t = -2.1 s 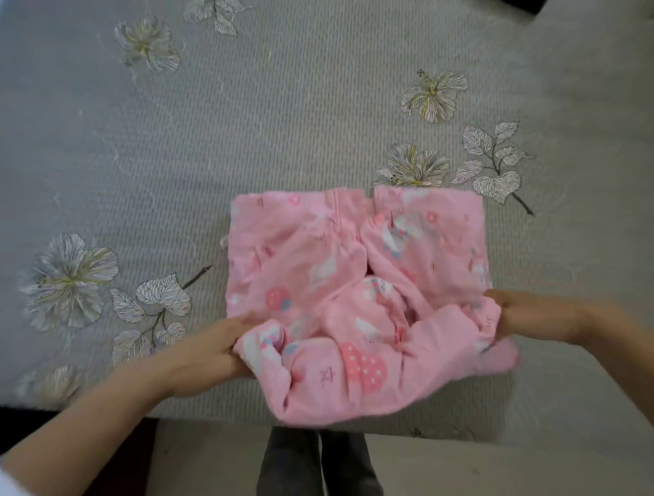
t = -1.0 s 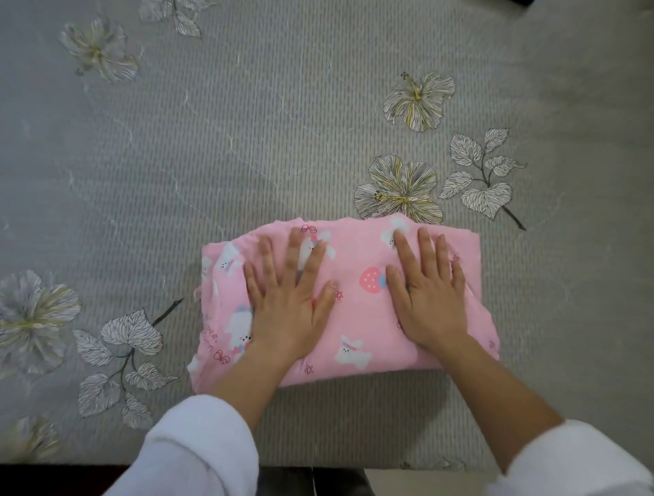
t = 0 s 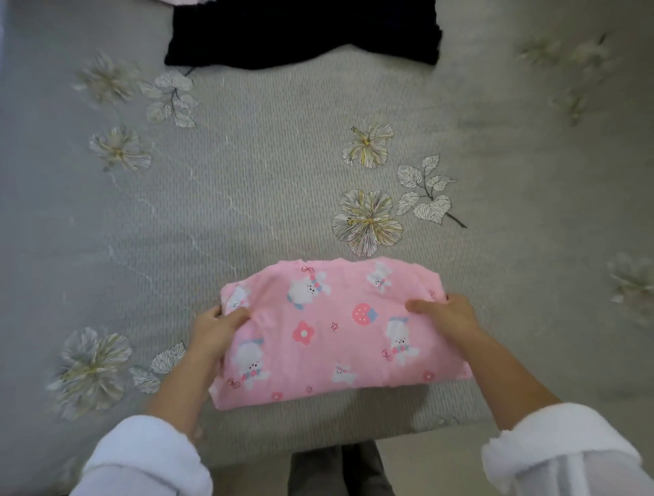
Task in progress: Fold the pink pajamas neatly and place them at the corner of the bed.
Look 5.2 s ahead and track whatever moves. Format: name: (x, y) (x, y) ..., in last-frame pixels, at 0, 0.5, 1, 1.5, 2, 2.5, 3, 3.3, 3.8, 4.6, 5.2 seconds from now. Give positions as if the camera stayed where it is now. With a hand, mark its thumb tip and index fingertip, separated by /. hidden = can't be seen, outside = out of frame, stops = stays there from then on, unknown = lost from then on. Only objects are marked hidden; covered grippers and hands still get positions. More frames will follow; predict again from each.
pink patterned pajamas: (337, 329) (510, 373) outside outside outside outside outside outside outside outside outside
left hand: (254, 313)/(245, 313) (407, 334)/(395, 288) outside outside outside outside outside outside outside outside outside
right hand: (406, 304)/(423, 305) outside outside outside outside outside outside outside outside outside outside

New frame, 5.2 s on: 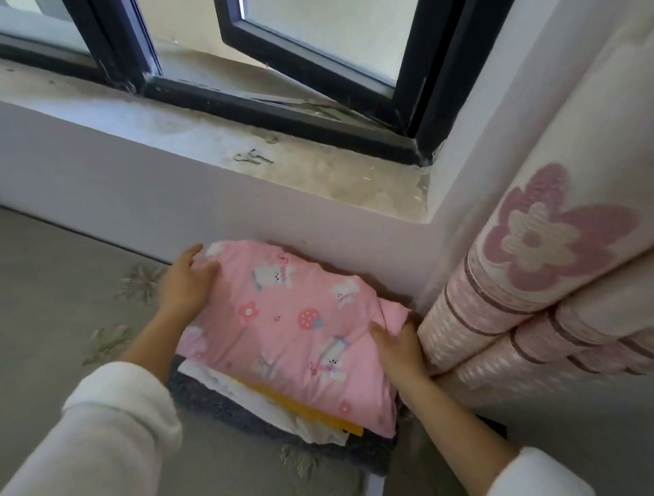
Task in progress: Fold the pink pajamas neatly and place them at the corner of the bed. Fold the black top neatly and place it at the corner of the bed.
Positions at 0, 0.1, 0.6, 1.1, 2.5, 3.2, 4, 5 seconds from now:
pink patterned pajamas: (294, 329) (290, 334) (289, 343) (289, 343) hidden hidden hidden hidden
left hand: (212, 261)/(198, 246) (231, 282)/(217, 264) (271, 322)/(252, 296) (273, 324)/(251, 300) unknown
right hand: (365, 318)/(387, 316) (362, 320)/(394, 321) (308, 360)/(306, 322) (303, 359)/(301, 324) unknown

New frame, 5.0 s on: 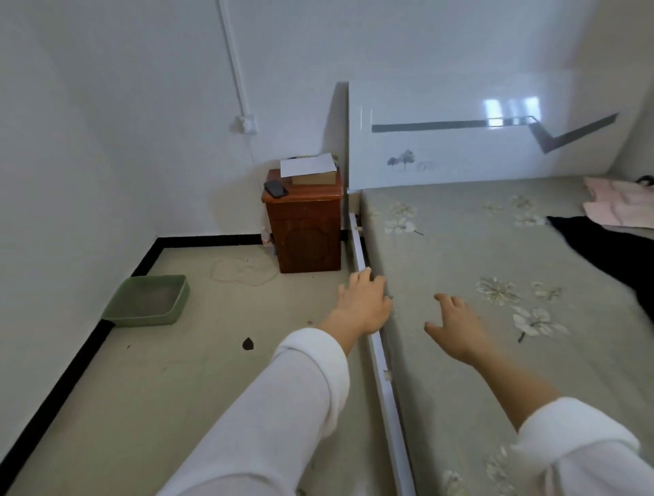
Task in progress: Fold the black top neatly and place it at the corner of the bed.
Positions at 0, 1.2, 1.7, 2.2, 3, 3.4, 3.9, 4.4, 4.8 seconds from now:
black long-sleeved top: (615, 254) (615, 254) (615, 254) (615, 254) (592, 253) (537, 257) (464, 261) (454, 201) (460, 157)
left hand: (385, 294)/(381, 278) (468, 229)/(470, 229) (505, 247)/(510, 244) (526, 254)/(532, 249) (527, 253)/(534, 243) (503, 245)/(500, 246) (439, 248)/(442, 252) (438, 188)/(444, 197) (460, 140)/(472, 145)
right hand: (425, 321)/(438, 293) (492, 253)/(507, 255) (531, 273)/(549, 276) (566, 263)/(586, 267) (558, 261)/(574, 261) (498, 271)/(516, 269) (419, 274)/(428, 284) (450, 229)/(476, 224) (503, 169)/(504, 165)

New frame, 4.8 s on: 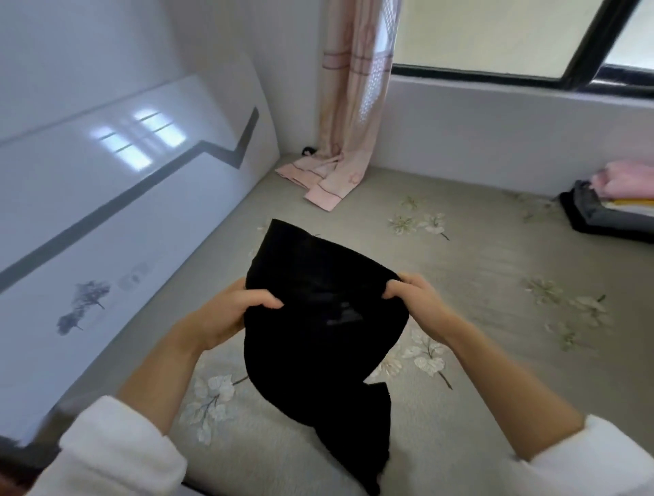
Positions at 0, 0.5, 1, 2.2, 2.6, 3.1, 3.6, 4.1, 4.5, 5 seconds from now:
black long-sleeved top: (322, 337) (349, 324) (357, 321) (357, 361) (361, 361) (360, 362) (361, 360) (362, 366) (361, 354) (357, 345)
left hand: (285, 306)/(303, 292) (270, 272)/(286, 260) (254, 229)/(251, 234) (275, 438)/(280, 417) (321, 424)/(322, 380) (311, 415)/(303, 381) (309, 409)/(310, 407) (330, 384)/(337, 381) (337, 320)/(335, 311) (328, 280)/(315, 277)
right hand: (382, 296)/(394, 297) (457, 304)/(461, 291) (505, 257)/(501, 262) (439, 475)/(444, 449) (399, 438)/(409, 395) (396, 434)/(398, 416) (389, 438)/(385, 428) (429, 377)/(431, 367) (439, 349)/(452, 337) (428, 303)/(436, 306)

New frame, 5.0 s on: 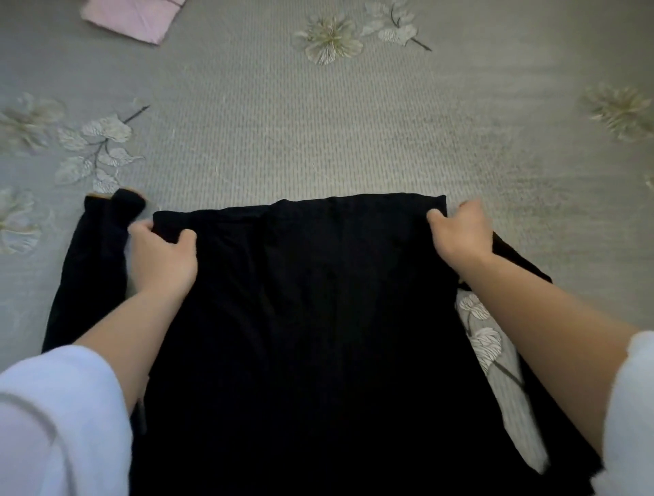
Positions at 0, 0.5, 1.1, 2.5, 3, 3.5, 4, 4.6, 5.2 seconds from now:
black long-sleeved top: (307, 353) (302, 344) (292, 380) (305, 440) (307, 412) (304, 411) (306, 395) (310, 407) (247, 481)
left hand: (189, 227)/(159, 224) (187, 203)/(159, 187) (482, 482)/(473, 421) outside (251, 337)/(245, 359) (207, 326)/(213, 319) (101, 380)/(79, 356) outside (44, 474)/(13, 400)
right hand: (436, 211)/(449, 209) (414, 195)/(431, 179) (536, 340)/(576, 327) (467, 480)/(458, 450) outside/(432, 480) outside/(431, 461) outside/(323, 446) outside/(217, 478) outside/(230, 453)

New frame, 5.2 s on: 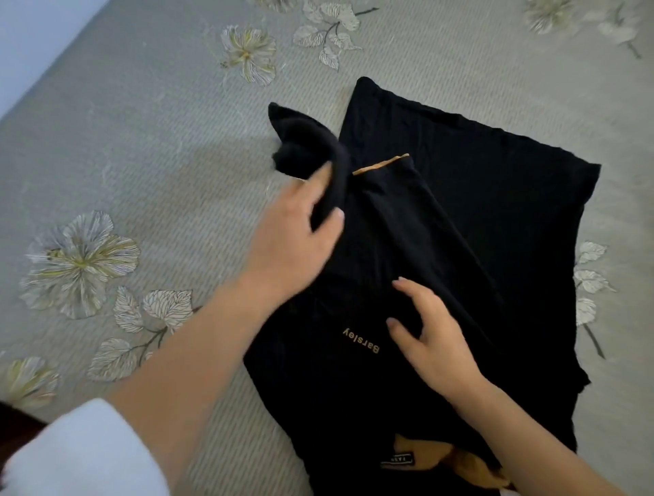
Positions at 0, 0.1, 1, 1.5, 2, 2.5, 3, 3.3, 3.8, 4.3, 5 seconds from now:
black long-sleeved top: (434, 281) (435, 280) (431, 280) (429, 288) (442, 297) (446, 298) (482, 448) (505, 381) (468, 320) (477, 344) (445, 325)
left hand: (340, 206)/(333, 156) (396, 295)/(413, 234) (330, 345)/(345, 305) (332, 368)/(350, 331) (331, 452)/(359, 390) (322, 451)/(361, 423) outside (418, 352)/(410, 328) (408, 319)/(412, 277) (432, 377)/(434, 326) (391, 344)/(407, 328)
right hand: (386, 317)/(390, 277) (449, 291)/(446, 273) (501, 231)/(495, 232) (553, 252)/(552, 249) (517, 402)/(506, 339) (490, 469)/(490, 453) outside (592, 392)/(567, 373) (572, 339)/(615, 341) (576, 429)/(574, 431) (490, 309)/(507, 250)

